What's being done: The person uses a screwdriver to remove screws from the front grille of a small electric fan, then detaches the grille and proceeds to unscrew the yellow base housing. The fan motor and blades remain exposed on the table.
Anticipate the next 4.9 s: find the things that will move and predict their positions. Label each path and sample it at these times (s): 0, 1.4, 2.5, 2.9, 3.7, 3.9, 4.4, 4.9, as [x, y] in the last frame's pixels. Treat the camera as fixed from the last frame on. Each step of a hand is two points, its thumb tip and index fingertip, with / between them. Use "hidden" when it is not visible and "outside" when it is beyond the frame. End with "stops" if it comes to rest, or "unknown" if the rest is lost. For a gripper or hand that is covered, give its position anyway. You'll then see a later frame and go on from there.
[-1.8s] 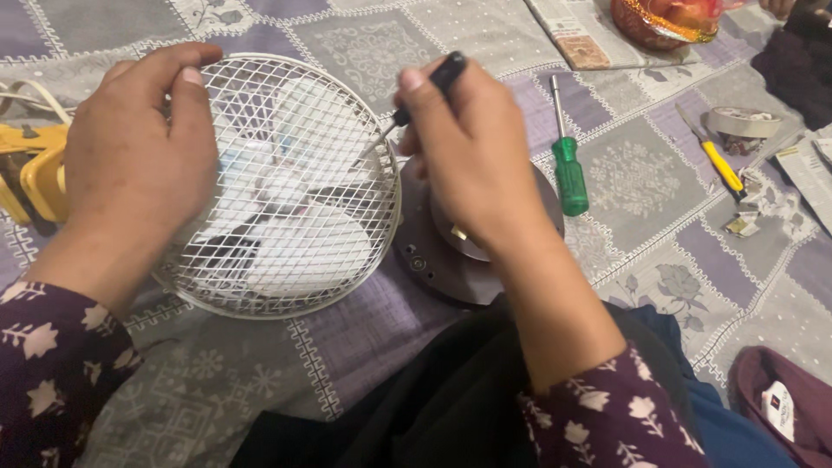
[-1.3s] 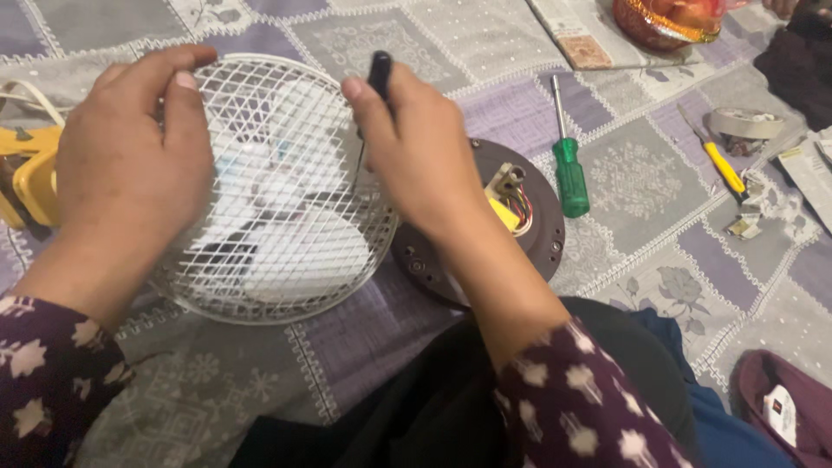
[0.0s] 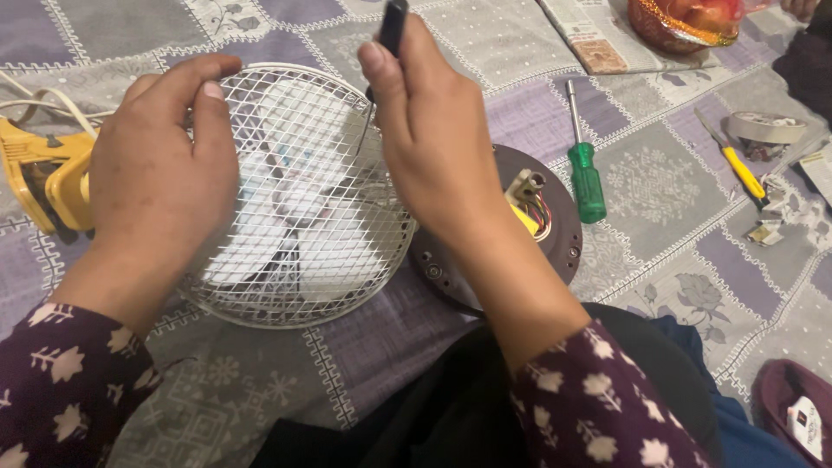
black-handled screwdriver: [378, 75] [387, 73] [338, 84] [354, 62] [430, 70] [468, 92] [425, 120] [406, 159]
left hand: [212, 87]/[235, 63] [213, 88]/[234, 64] [211, 88]/[232, 63] [208, 89]/[232, 63] [211, 92]/[228, 64] [273, 100]/[210, 60] [229, 108]/[229, 111] [243, 108]/[232, 120]
right hand: [371, 52]/[379, 59] [378, 42]/[384, 66] [326, 78]/[337, 22] [353, 46]/[387, 13] [465, 30]/[463, 51] [501, 22]/[499, 48] [442, 60]/[434, 77] [413, 107]/[410, 134]

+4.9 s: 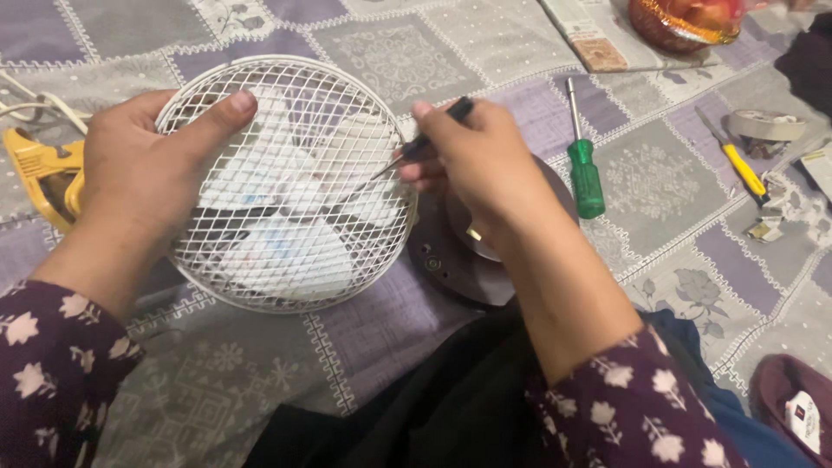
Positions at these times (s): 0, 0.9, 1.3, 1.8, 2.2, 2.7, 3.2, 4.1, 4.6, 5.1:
black-handled screwdriver: [408, 149] [399, 160] [410, 148] [419, 111] [399, 125] [429, 121] [392, 94] [340, 72] [399, 99] [327, 122]
left hand: [249, 98]/[238, 111] [249, 91]/[185, 98] [254, 94]/[218, 123] [250, 97]/[231, 109] [248, 92]/[233, 107] [248, 92]/[238, 111] [250, 93]/[241, 105] [243, 90]/[239, 95] [247, 94]/[235, 110] [246, 92]/[240, 101]
right hand: [415, 97]/[413, 124] [380, 163]/[376, 150] [392, 115]/[397, 136] [426, 45]/[425, 97] [395, 91]/[386, 122] [473, 67]/[439, 101] [400, 27]/[389, 73] [325, 62]/[336, 62] [454, 58]/[418, 82] [342, 66]/[326, 88]

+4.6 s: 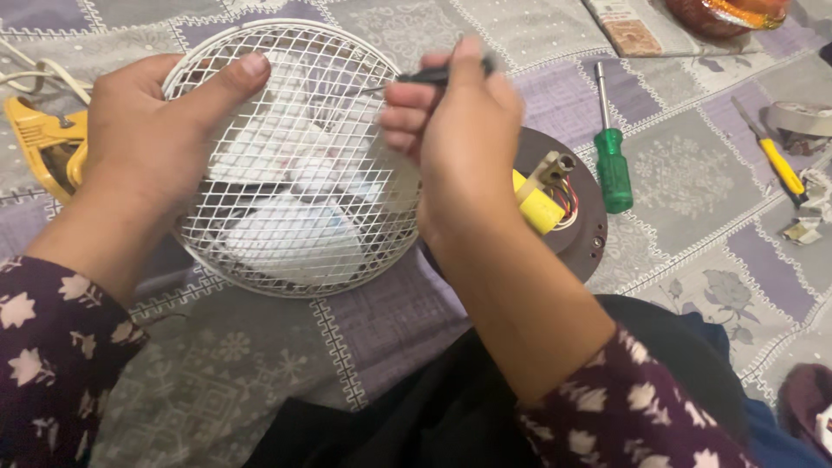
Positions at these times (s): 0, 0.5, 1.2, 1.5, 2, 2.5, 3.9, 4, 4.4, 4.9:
small white clip fan with yellow clamp base: [296, 160] [291, 160] [289, 157] [291, 151] [281, 158] [287, 159] [270, 145] [240, 121] [221, 72] [138, 32]
black-handled screwdriver: [416, 79] [341, 100] [320, 163] [274, 233] [362, 101] [395, 79] [294, 97] [331, 66] [405, 140] [339, 199]
left hand: [254, 70]/[241, 88] [252, 67]/[247, 77] [262, 61]/[228, 98] [262, 68]/[217, 68] [254, 58]/[229, 74] [267, 60]/[214, 83] [170, 203]/[126, 171] [146, 183]/[104, 172] [100, 151]/[87, 117] [58, 132]/[38, 51]
right hand: [478, 35]/[437, 62] [360, 34]/[340, 62] [286, 180]/[312, 168] [282, 233]/[272, 209] [336, 72]/[324, 115] [387, 47]/[429, 15] [321, 50]/[298, 87] [365, 30]/[332, 54] [384, 115]/[398, 84] [306, 200]/[344, 169]

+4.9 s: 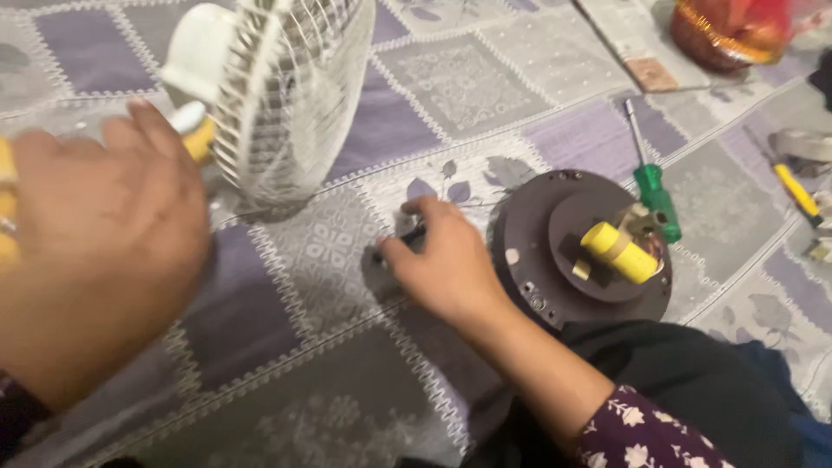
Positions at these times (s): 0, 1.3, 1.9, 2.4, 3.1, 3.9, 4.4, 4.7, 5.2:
small white clip fan with yellow clamp base: [247, 97] [306, 178] [319, 195] [321, 203] [326, 200] [329, 198] [326, 204] [328, 205] [337, 202]
left hand: [168, 197]/[156, 121] [335, 238]/[348, 279] [344, 257]/[354, 273] [344, 258]/[321, 238] [347, 261]/[299, 240] [360, 256]/[310, 233] [304, 232]/[303, 242] [304, 232]/[299, 245] [382, 279]/[321, 234]
right hand: [383, 244]/[411, 211] [340, 276]/[332, 271] [351, 240]/[355, 230] [355, 245]/[364, 225] [359, 217]/[366, 240] [366, 214]/[371, 236] [352, 239]/[363, 247] [354, 232]/[358, 252] [370, 222]/[363, 243]

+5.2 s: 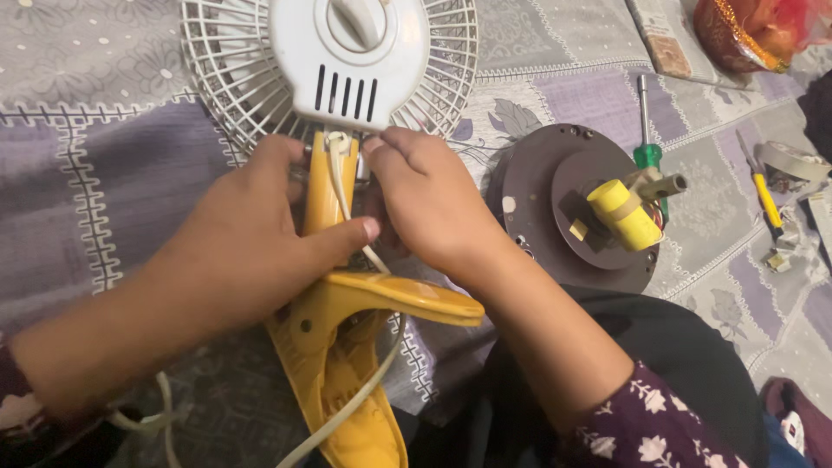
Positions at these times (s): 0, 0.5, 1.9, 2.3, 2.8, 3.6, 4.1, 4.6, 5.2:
small white clip fan with yellow clamp base: [341, 114] [363, 132] [322, 109] [320, 109] [316, 108] [315, 103] [308, 101] [312, 98] [343, 118]
left hand: [379, 220]/[310, 152] [390, 253]/[357, 227] [341, 207]/[355, 217] [335, 200]/[351, 224] [340, 195]/[364, 204] [327, 193]/[353, 214] [319, 184]/[357, 191] [331, 180]/[365, 185] [313, 173]/[360, 223]
right hand: [375, 150]/[360, 174] [396, 160]/[390, 194] [354, 176]/[365, 131] [354, 173]/[364, 128] [353, 171]/[352, 125] [363, 180]/[354, 131] [353, 160]/[347, 119] [347, 159]/[357, 123] [360, 172]/[355, 191]

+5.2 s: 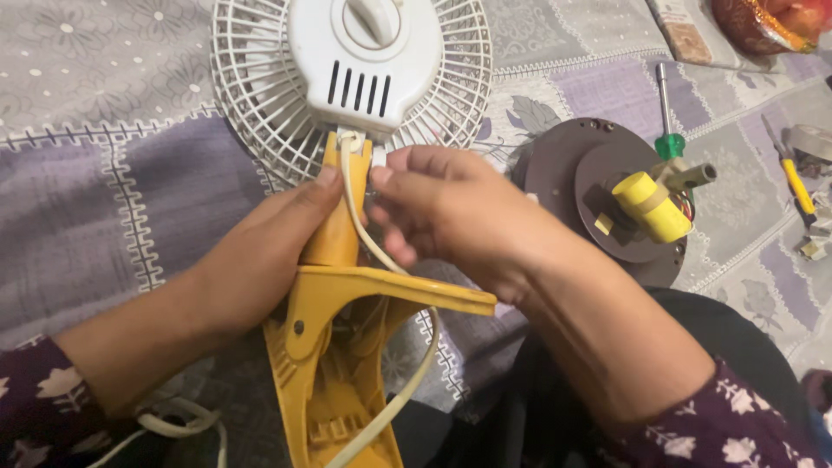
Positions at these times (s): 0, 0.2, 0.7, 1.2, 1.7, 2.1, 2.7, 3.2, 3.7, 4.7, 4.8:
small white clip fan with yellow clamp base: [354, 117] [354, 121] [348, 114] [353, 118] [336, 100] [339, 96] [338, 98] [332, 93] [327, 93] [357, 117] [364, 130]
left hand: [327, 173]/[374, 222] [327, 177]/[377, 225] [322, 165]/[358, 223] [324, 176]/[363, 228] [310, 146]/[357, 213] [315, 150]/[377, 191] [312, 154]/[376, 198] [306, 147]/[373, 185] [305, 147]/[372, 178] [317, 129]/[362, 202] [318, 139]/[363, 217]
right hand: [373, 170]/[368, 190] [380, 170]/[376, 194] [367, 171]/[372, 190] [375, 160]/[377, 191] [361, 177]/[362, 131] [374, 172]/[371, 122] [377, 173]/[375, 129] [372, 163]/[369, 130] [353, 155]/[365, 132] [392, 161]/[376, 179] [387, 175]/[374, 212]

